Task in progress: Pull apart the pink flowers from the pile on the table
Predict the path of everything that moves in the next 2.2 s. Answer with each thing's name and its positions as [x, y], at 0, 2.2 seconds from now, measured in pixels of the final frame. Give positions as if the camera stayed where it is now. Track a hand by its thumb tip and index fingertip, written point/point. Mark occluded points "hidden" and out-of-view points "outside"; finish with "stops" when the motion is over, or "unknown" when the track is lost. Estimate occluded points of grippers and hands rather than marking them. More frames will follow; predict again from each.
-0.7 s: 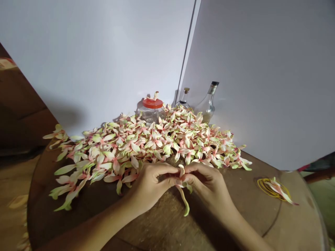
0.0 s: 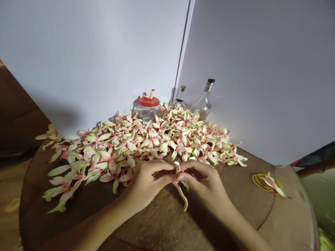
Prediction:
left hand: [179, 177]/[180, 173] [174, 168]/[171, 164]
right hand: [177, 174]/[177, 176] [211, 233]/[205, 229]

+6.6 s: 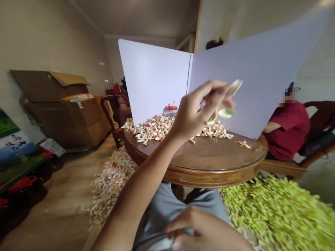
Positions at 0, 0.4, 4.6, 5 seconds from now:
pink flower with pale green petal tips: [224, 103] [214, 202] [216, 216] [217, 221]
left hand: [223, 97]/[232, 99] [217, 203]/[224, 207] [218, 213]/[217, 208] [220, 215]/[221, 212]

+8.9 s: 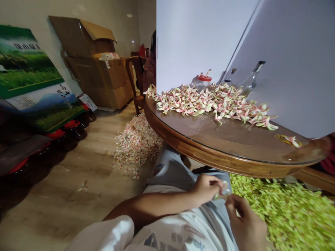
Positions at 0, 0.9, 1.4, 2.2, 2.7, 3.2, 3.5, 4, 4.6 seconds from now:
pink flower with pale green petal tips: [222, 191] [228, 195] [229, 205] [226, 205] [224, 199] [225, 203] [227, 206] [229, 199] [222, 128]
left hand: [222, 183]/[224, 188] [233, 190]/[230, 189] [229, 206]/[226, 198] [228, 201]/[224, 196] [226, 195]/[223, 192] [227, 202]/[223, 195] [229, 204]/[226, 198] [235, 196]/[231, 191] [225, 127]/[222, 124]
right hand: [226, 200]/[228, 200] [258, 223]/[251, 225] [235, 204]/[226, 204] [236, 204]/[226, 201] [235, 203]/[226, 196] [231, 201]/[225, 201] [231, 203]/[226, 203] [234, 196]/[229, 194] [225, 125]/[221, 127]

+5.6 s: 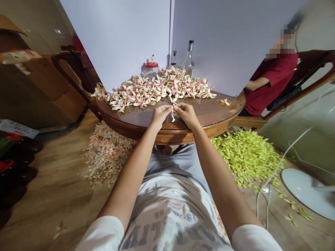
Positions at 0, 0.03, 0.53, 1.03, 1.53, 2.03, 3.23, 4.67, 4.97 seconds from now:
pink flower with pale green petal tips: [173, 112] [173, 112] [173, 111] [167, 109] [176, 106] [208, 120] [202, 113] hidden hidden
left hand: [175, 107]/[174, 107] [175, 107]/[174, 107] [174, 107]/[174, 107] [160, 101]/[163, 103] [172, 100]/[171, 102] [173, 102]/[174, 102] [174, 104]/[176, 104] unknown
right hand: [174, 106]/[174, 111] [174, 106]/[174, 111] [173, 107]/[174, 110] [175, 108]/[177, 110] [189, 98]/[183, 104] [208, 121]/[212, 120] [199, 112]/[197, 112] [225, 150]/[221, 148] [191, 109]/[192, 102]

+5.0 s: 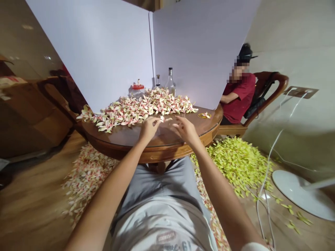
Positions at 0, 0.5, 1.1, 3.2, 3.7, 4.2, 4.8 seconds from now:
pink flower with pale green petal tips: [163, 120] [159, 124] [157, 125] hidden hidden [156, 107] [158, 107]
left hand: [160, 122]/[162, 121] [157, 130]/[158, 127] [155, 131]/[158, 130] unknown
right hand: [175, 126]/[175, 119] [162, 127]/[161, 126] [163, 129]/[162, 131] unknown

